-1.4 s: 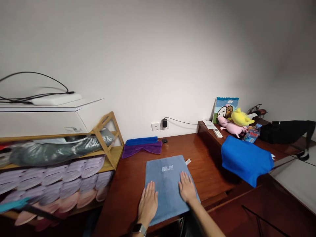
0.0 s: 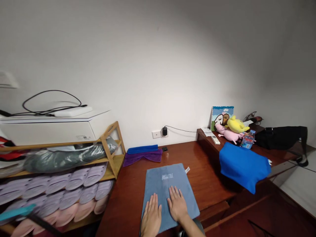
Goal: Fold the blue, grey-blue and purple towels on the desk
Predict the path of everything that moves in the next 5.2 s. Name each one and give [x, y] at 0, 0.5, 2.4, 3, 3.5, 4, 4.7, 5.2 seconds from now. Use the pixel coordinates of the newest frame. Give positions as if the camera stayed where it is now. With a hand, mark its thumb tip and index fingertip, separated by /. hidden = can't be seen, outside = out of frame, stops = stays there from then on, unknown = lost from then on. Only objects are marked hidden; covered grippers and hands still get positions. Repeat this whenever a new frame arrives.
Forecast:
grey-blue towel with white lettering: [167, 193] [167, 193] [168, 188] [209, 178] [244, 163] [242, 167] stops
purple towel: [143, 156] [143, 156] [143, 156] [143, 156] [143, 156] [143, 156] [143, 157] [139, 164]
left hand: [159, 206]/[159, 195] [152, 198]/[151, 188] [149, 172]/[150, 172] [182, 152]/[180, 149] [220, 128]/[217, 126] [148, 172]/[149, 171] [131, 162]/[133, 163] [135, 150]/[138, 148]
right hand: [169, 197]/[168, 188] [180, 186]/[180, 177] [179, 164]/[179, 165] [239, 168]/[240, 161] [275, 145]/[281, 143] [218, 193]/[216, 192] unknown

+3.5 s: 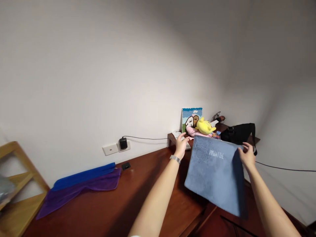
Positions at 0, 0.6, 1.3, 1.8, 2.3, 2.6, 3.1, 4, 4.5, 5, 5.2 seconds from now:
purple towel: [80, 189] [80, 189] [83, 194] [56, 224] outside outside outside outside hidden hidden hidden
left hand: [189, 136]/[187, 133] [86, 223]/[91, 219] [56, 212]/[63, 210] [52, 195]/[64, 187] [21, 179]/[41, 170] [38, 176]/[40, 185] [0, 215]/[45, 193] unknown
right hand: [239, 148]/[243, 145] [191, 223]/[189, 220] unknown

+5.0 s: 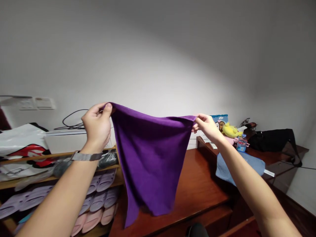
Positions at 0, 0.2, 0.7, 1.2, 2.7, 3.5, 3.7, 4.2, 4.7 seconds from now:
purple towel: [151, 160] [147, 154] [162, 167] [163, 136] [175, 191] [169, 194] stops
left hand: [114, 105]/[111, 103] [111, 104]/[109, 101] [128, 116]/[127, 115] [130, 110]/[128, 109] [159, 183]/[160, 179] [136, 195]/[136, 188] [137, 195]/[137, 188] [142, 189]/[141, 183] [139, 187]/[138, 181]
right hand: [190, 116]/[191, 120] [190, 114]/[190, 117] [191, 111]/[194, 114] [201, 111]/[201, 112] [207, 156]/[205, 158] [212, 195]/[210, 186] [201, 190]/[200, 183] [160, 182]/[158, 176] [181, 172]/[183, 167]

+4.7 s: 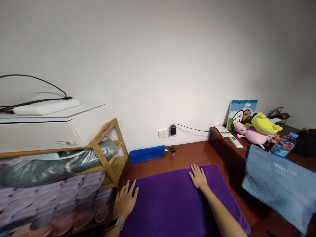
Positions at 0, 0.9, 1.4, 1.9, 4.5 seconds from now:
left hand: [136, 190]/[134, 180] [136, 188]/[132, 179] [146, 185]/[145, 176] [138, 186]/[136, 177] unknown

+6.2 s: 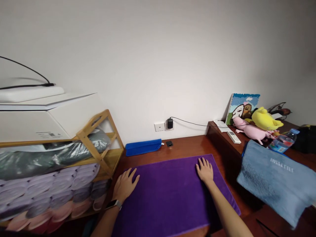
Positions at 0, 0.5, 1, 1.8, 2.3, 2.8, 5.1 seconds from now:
purple towel: [172, 192] [172, 192] [172, 192] [172, 192] [172, 192] [172, 192] [139, 217]
left hand: [138, 176]/[136, 169] [130, 176]/[128, 169] outside/[123, 225] outside/[118, 226] unknown
right hand: [197, 165]/[200, 159] [201, 162]/[202, 156] [158, 225]/[156, 205] [220, 199]/[218, 190] [209, 191]/[208, 180] [204, 181]/[203, 171] [125, 178]/[121, 176]

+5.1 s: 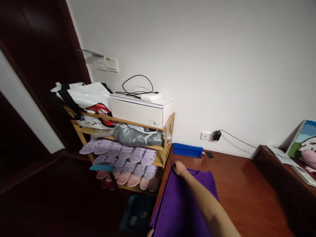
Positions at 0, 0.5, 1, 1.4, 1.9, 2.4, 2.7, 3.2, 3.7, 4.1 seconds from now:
purple towel: [185, 207] [185, 206] [182, 202] outside [262, 234] [228, 199] [232, 196] stops
right hand: [174, 168]/[171, 165] [172, 167]/[171, 165] [198, 151]/[196, 150] [305, 173]/[288, 164] [263, 179]/[254, 177] [239, 176]/[235, 171] [227, 176]/[223, 168] [234, 179]/[233, 173] [234, 192]/[233, 182] [216, 174]/[215, 166]

